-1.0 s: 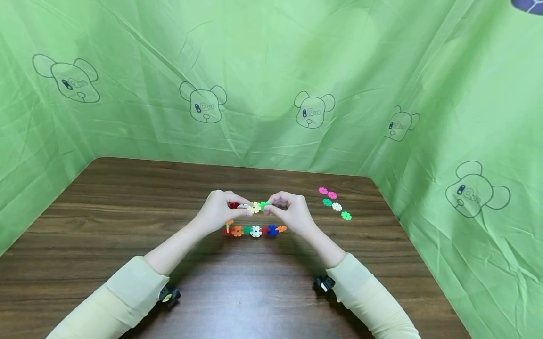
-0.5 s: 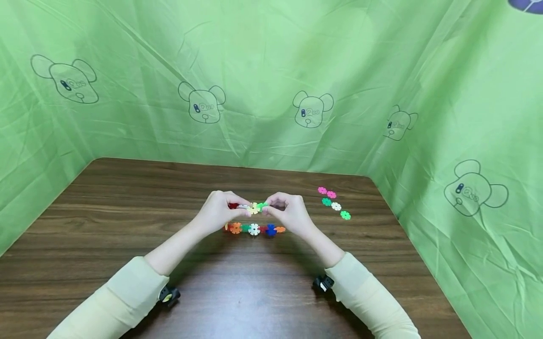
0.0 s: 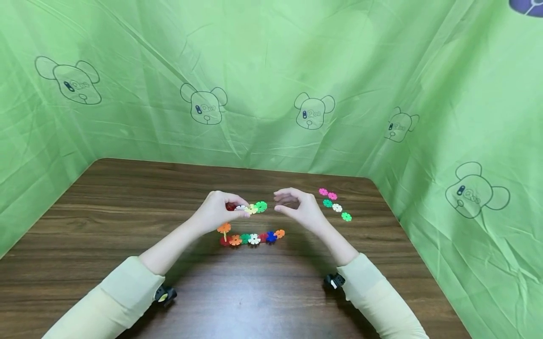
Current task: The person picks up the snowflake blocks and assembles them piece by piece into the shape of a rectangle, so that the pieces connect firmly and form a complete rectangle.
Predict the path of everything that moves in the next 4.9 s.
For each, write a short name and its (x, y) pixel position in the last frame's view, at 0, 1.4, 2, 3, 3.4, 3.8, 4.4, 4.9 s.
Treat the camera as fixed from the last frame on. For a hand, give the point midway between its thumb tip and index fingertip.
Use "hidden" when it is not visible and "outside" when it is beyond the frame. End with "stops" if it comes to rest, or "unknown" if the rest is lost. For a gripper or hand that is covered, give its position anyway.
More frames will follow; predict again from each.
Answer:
white snowflake block: (337, 208) (337, 207) (337, 206) (327, 194) (314, 189) (303, 191) (282, 204) (273, 209)
right hand: (274, 203) (337, 206) (337, 208) (327, 192) (314, 186) (303, 188) (281, 201) (272, 207)

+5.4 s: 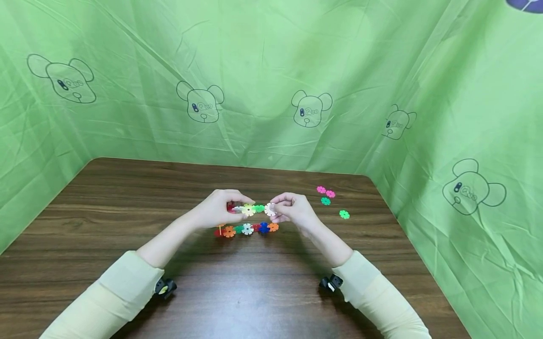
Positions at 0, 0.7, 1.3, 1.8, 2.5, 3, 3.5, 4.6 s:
multicolored snowflake block assembly: (239, 226) (239, 227) (238, 227) (239, 225) (237, 222) (230, 224) (223, 227) (228, 236)
white snowflake block: (271, 209) (268, 210) (265, 210) (264, 212) (262, 211) (256, 205) (250, 205) (246, 197)
left hand: (248, 212) (249, 214) (252, 214) (253, 213) (251, 215) (243, 210) (238, 209) (235, 201)
right hand: (269, 206) (266, 207) (264, 207) (264, 208) (262, 206) (296, 198) (330, 200) (345, 214)

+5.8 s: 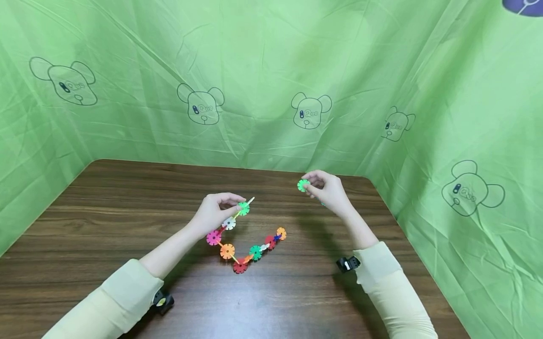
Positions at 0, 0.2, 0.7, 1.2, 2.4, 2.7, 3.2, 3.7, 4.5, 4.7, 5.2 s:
multicolored snowflake block assembly: (233, 248) (234, 248) (232, 245) (231, 244) (234, 253) (233, 255) (232, 256) (245, 262) (253, 267) (253, 268) (252, 273)
white snowflake block: (250, 201) (253, 201) (256, 201) (258, 201) (253, 207) (254, 208) (256, 210) (246, 209) (239, 215) (239, 216) (239, 221)
light green snowflake block: (303, 186) (292, 184) (271, 189) (267, 195) (260, 198) (261, 199) (262, 202) (249, 198) (240, 206) (239, 207) (240, 211)
left hand: (241, 206) (243, 206) (247, 205) (249, 206) (250, 211) (251, 212) (253, 213) (244, 213) (236, 210) (236, 213) (237, 218)
right hand: (302, 184) (291, 181) (271, 188) (267, 193) (261, 197) (262, 199) (262, 201) (286, 192) (321, 198) (322, 201) (325, 202)

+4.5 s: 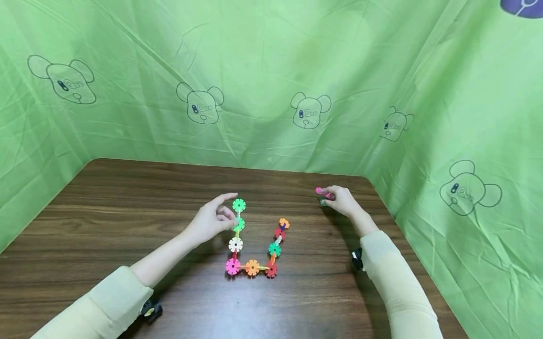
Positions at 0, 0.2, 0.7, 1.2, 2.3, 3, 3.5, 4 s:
teal green snowflake block: (323, 202) (323, 202) (324, 201) (323, 199) (292, 187) (261, 194) (247, 199) (247, 200)
right hand: (321, 198) (321, 200) (324, 202) (323, 200) (292, 186) (261, 195) (248, 202) (245, 203)

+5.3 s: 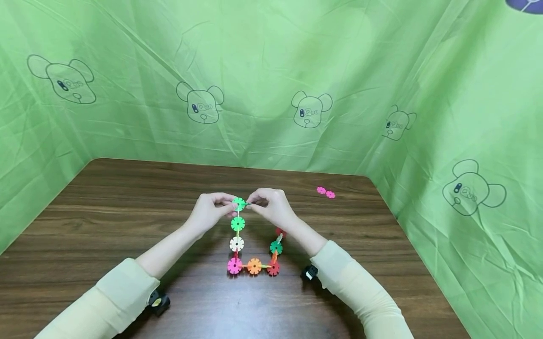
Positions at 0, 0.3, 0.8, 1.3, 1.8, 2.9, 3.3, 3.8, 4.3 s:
white snowflake block: (238, 214) (234, 214) (230, 215) (226, 218) (226, 218) (228, 219) stops
light green snowflake block: (239, 204) (234, 204) (230, 205) (225, 208) (225, 209) (227, 209) (229, 209) stops
teal green snowflake block: (248, 203) (244, 204) (240, 203) (235, 206) (235, 207) (236, 209) (237, 208) stops
pink snowflake block: (330, 194) (330, 194) (330, 194) (330, 194) (329, 195) (329, 196) (322, 189) (301, 183) (274, 188)
left hand: (235, 204) (231, 205) (226, 206) (223, 207) (222, 208) (224, 209) (225, 208) stops
right hand: (246, 205) (258, 196) (296, 187) (322, 188) (329, 194) (327, 197) (321, 189) (300, 182) (274, 186)

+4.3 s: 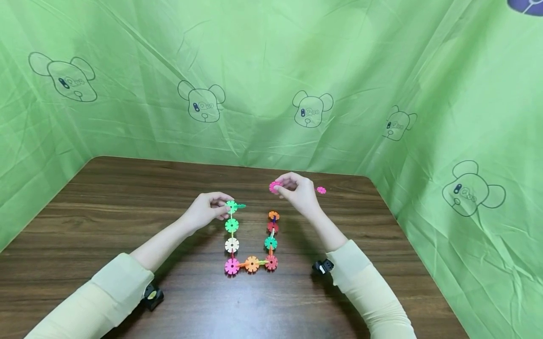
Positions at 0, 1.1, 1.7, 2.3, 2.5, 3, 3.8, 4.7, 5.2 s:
pink snowflake block: (275, 187) (253, 204) (254, 204) (250, 207) stops
right hand: (274, 185) (252, 201) (252, 202) (248, 204) (248, 205) (248, 205) (292, 189) (321, 191) (319, 193)

